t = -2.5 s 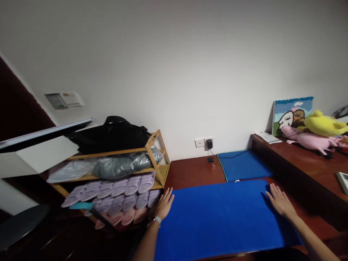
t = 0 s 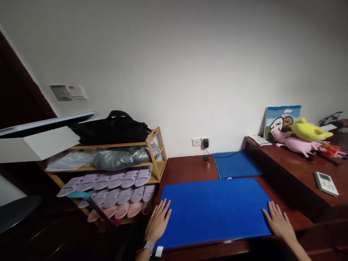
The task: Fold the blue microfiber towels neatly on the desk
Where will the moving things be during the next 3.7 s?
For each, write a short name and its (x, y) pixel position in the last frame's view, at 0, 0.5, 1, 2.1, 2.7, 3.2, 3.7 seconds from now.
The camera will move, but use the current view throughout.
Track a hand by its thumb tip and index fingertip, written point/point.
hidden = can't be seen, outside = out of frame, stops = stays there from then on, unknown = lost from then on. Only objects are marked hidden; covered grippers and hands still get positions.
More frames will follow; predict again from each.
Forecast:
blue microfiber towel: (213, 207) (213, 207) (213, 207) (213, 207) (213, 207) (217, 207) (204, 209)
left hand: (170, 211)/(171, 199) (170, 211)/(171, 200) (170, 211)/(171, 201) (168, 211)/(169, 201) (272, 231)/(270, 224) (286, 229)/(286, 224) (247, 228)/(244, 228)
right hand: (266, 217)/(263, 209) (271, 219)/(265, 210) (236, 210)/(236, 199) (256, 182)/(252, 179) (256, 182)/(251, 180) (258, 179)/(254, 179) (237, 174)/(233, 173)

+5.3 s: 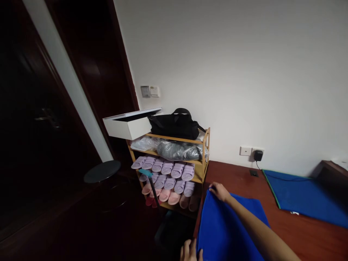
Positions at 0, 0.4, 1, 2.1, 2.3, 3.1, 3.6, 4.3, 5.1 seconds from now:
blue microfiber towel: (231, 228) (246, 239) (288, 247) (329, 255) (266, 233) (247, 221) (247, 227) stops
right hand: (211, 189)/(209, 189) (242, 193)/(240, 192) (335, 203)/(319, 195) (297, 168)/(290, 167) (248, 186)/(244, 180) outside/(273, 255) outside/(275, 246) outside/(275, 255) (277, 253)/(274, 236)

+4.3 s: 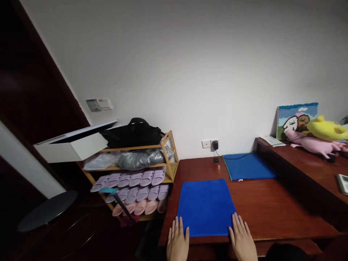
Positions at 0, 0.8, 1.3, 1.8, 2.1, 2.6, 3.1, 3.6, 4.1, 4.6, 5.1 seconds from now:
left hand: (186, 229)/(180, 218) (228, 212)/(225, 201) (186, 213)/(180, 204) (204, 206)/(200, 196) (219, 201)/(216, 193) (188, 201)/(184, 193) (189, 200)/(187, 191) (213, 190)/(212, 183) (188, 189)/(186, 182) (222, 190)/(221, 184) (187, 189)/(185, 183)
right hand: (229, 231)/(228, 218) (228, 216)/(227, 205) (227, 211)/(228, 201) (223, 202)/(225, 193) (225, 203)/(225, 194) (226, 198)/(225, 191) (221, 189)/(222, 182) stops

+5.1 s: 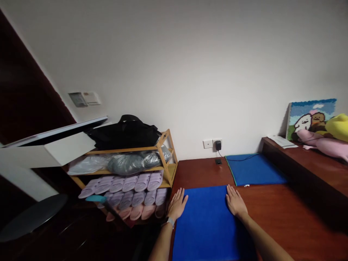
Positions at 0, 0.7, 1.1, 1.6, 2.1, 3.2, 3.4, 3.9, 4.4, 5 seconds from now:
left hand: (188, 197)/(185, 190) (187, 198)/(184, 190) (187, 194)/(184, 187) (227, 197)/(224, 189) (194, 198)/(188, 190) (205, 193)/(201, 184) (231, 195)/(226, 186) (195, 196)/(190, 189) (192, 197)/(187, 189) (221, 200)/(216, 190)

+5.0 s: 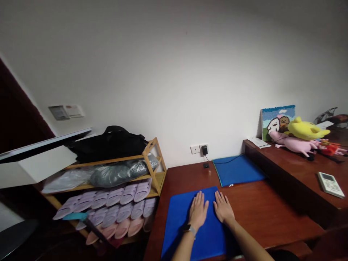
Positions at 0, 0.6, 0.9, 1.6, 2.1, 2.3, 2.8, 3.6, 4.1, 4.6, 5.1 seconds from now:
left hand: (207, 202)/(203, 194) (185, 221)/(179, 209) (186, 220)/(179, 210) (222, 217)/(217, 205) (187, 235)/(178, 220) (188, 234)/(179, 219) (214, 233)/(210, 215) (180, 244)/(175, 230) (180, 246)/(174, 230) (221, 219)/(218, 208) (178, 227)/(173, 215)
right hand: (215, 202)/(215, 193) (214, 202)/(215, 193) (216, 212)/(218, 201) (219, 219)/(217, 206) (218, 217)/(219, 205) (221, 228)/(222, 215) (222, 232)/(221, 217) (223, 232)/(222, 218) (218, 219)/(219, 207) stops

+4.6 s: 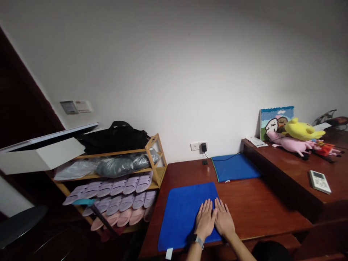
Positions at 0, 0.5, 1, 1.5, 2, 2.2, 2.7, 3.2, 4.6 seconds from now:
left hand: (216, 210)/(213, 200) (175, 215)/(172, 205) (175, 216)/(171, 206) (214, 202)/(212, 193) (183, 202)/(179, 194) (176, 203)/(172, 196) (176, 204)/(172, 196) (209, 193)/(207, 186) (204, 199)/(202, 190)
right hand: (215, 213)/(214, 201) (214, 212)/(216, 201) (213, 199)/(215, 191) (213, 203)/(211, 193) (213, 199)/(214, 191) (213, 200)/(214, 192) (209, 192)/(211, 185) (210, 192)/(210, 185) (212, 203)/(213, 194)

